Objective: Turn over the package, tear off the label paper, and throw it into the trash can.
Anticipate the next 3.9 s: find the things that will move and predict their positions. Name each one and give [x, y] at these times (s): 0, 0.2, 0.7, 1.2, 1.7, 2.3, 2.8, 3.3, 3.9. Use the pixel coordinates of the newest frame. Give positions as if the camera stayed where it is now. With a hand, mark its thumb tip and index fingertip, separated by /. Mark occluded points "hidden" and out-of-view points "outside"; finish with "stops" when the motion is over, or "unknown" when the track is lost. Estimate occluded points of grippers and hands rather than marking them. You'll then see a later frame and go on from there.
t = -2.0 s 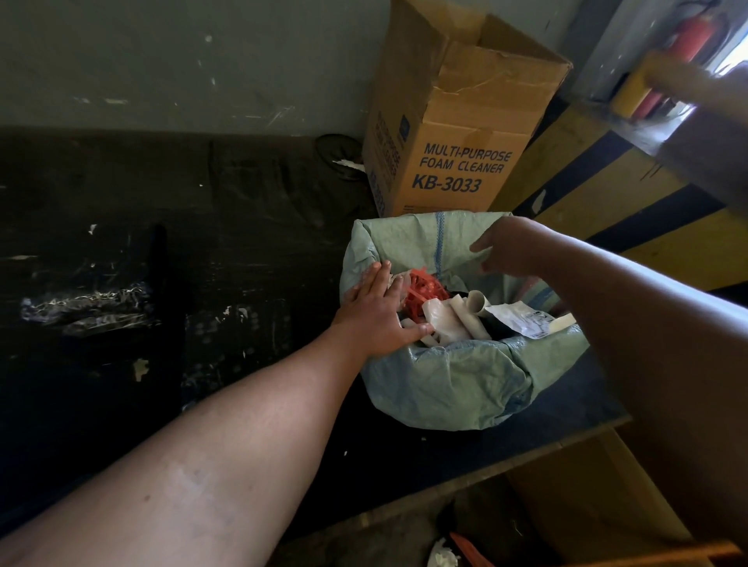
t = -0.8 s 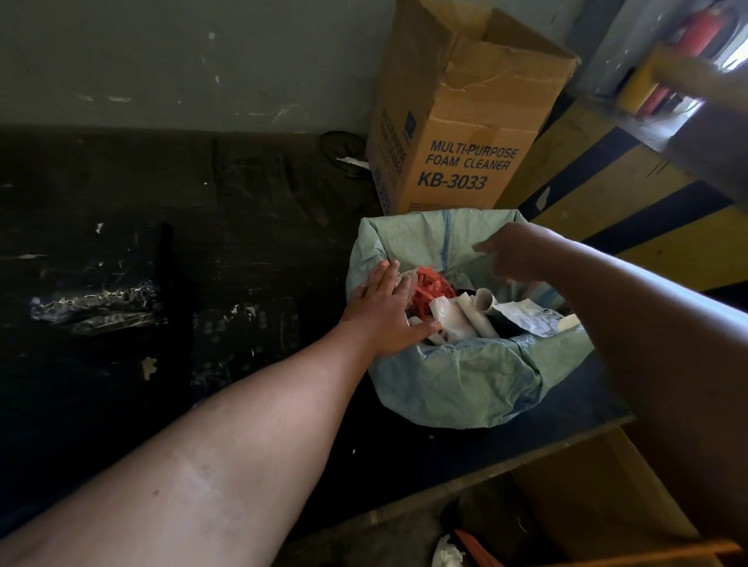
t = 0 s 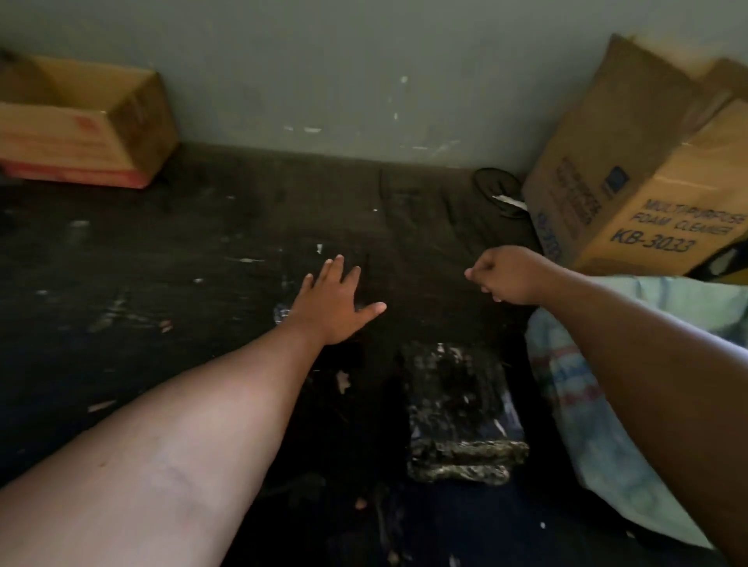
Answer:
rectangular black wrapped package: [311, 269] [311, 269] [311, 269] [320, 282] [317, 312] [317, 423] [318, 417] [323, 421] [323, 421]
left hand: [382, 301]/[355, 262] [302, 318]/[272, 276] [287, 380]/[266, 343] [276, 395]/[255, 355] [276, 405]/[252, 364] [257, 422]/[251, 386] [259, 419]/[251, 384] [280, 350]/[261, 323] [333, 334]/[300, 275]
right hand: [466, 270]/[479, 287] [375, 281]/[386, 288] [344, 282]/[370, 266] [332, 278]/[369, 263] [346, 303]/[370, 277] [344, 422]/[368, 387] [339, 423]/[369, 386] [329, 313]/[343, 302] [338, 274]/[349, 263]

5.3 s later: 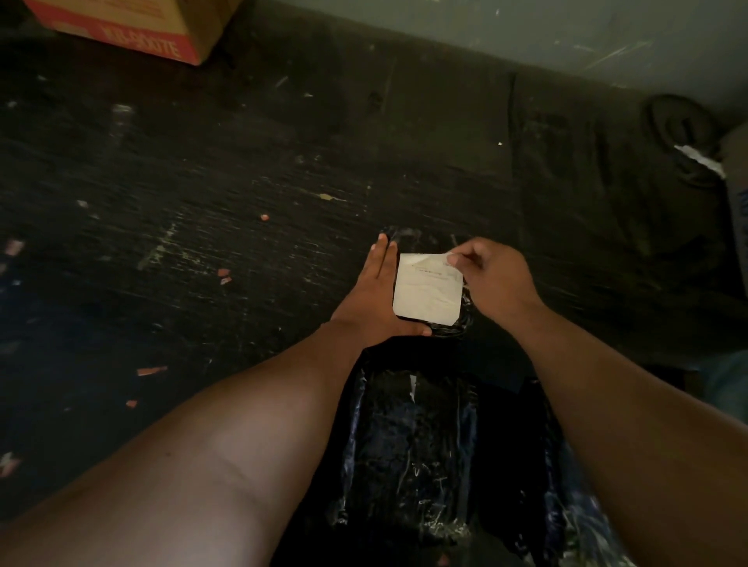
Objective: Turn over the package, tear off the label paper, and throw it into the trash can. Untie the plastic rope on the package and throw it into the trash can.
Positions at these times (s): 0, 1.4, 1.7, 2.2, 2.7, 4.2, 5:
white paper label: [428, 288] [445, 310] [474, 307] [481, 321] outside outside hidden
left hand: [429, 332]/[387, 241] [426, 335]/[387, 242] [426, 335]/[388, 240] [414, 329]/[394, 248] [571, 375]/[560, 291] outside [420, 325]/[389, 258]
right hand: [450, 256]/[445, 256] [495, 277]/[483, 276] [522, 263]/[509, 264] [531, 279]/[522, 259] outside outside [521, 326]/[521, 300]

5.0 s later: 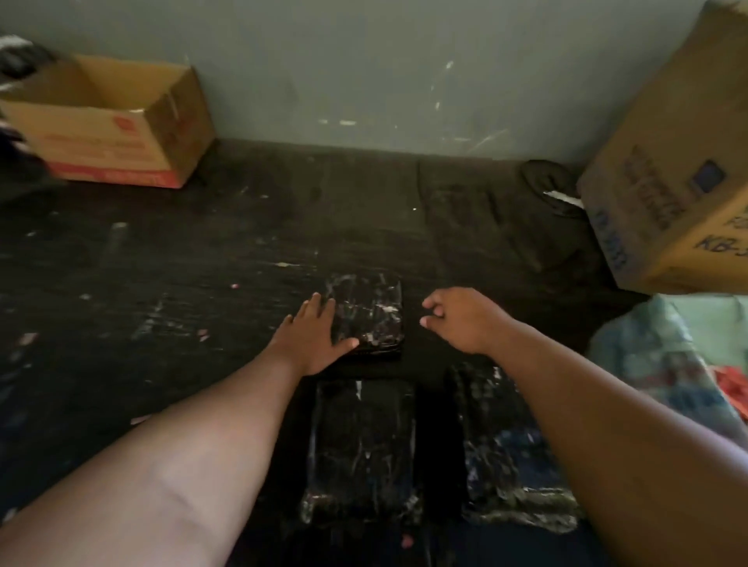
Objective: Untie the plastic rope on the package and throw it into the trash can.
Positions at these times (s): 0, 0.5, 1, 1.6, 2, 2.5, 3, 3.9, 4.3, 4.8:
left hand: [357, 337]/[330, 294] [369, 326]/[336, 283] [368, 330]/[335, 285] [369, 331]/[335, 286] [369, 332]/[335, 285] [369, 332]/[335, 286] [369, 331]/[334, 286] [467, 333]/[440, 275] outside/[701, 344] outside
right hand: [422, 319]/[424, 304] [388, 306]/[387, 303] [373, 313]/[370, 308] [373, 318]/[371, 312] [373, 317]/[373, 310] [375, 311]/[370, 314] [377, 314]/[373, 317] [539, 300]/[543, 304] outside outside

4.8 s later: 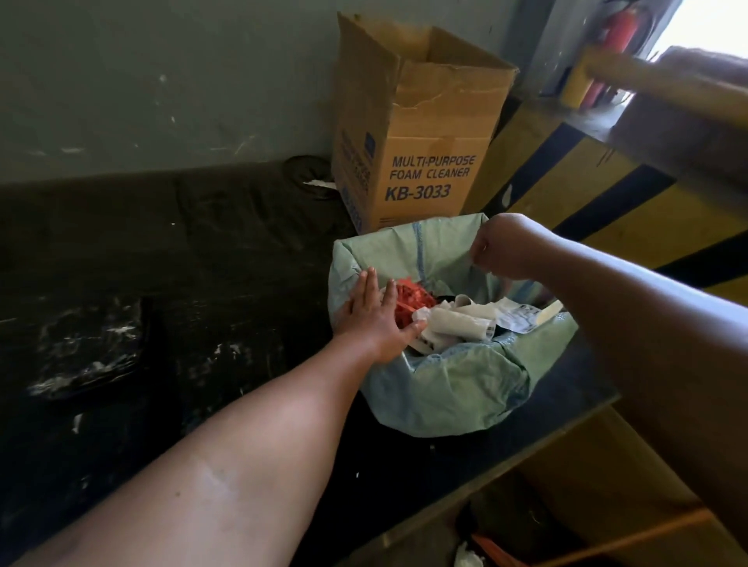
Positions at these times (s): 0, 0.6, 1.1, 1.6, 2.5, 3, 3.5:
small square black wrapped package: [89, 345] [89, 345] [89, 345] [89, 345] [86, 343] [76, 341] [39, 388]
left hand: [425, 318]/[388, 276] [422, 322]/[391, 277] [422, 322]/[392, 276] [281, 309]/[257, 272] [6, 443]/outside [15, 445]/outside [2, 513]/outside
right hand: [478, 255]/[478, 261] [475, 246]/[476, 254] [470, 253]/[484, 262] [327, 258]/[337, 248] [89, 338]/[130, 308] [81, 330]/[132, 298] [66, 371]/[109, 326]

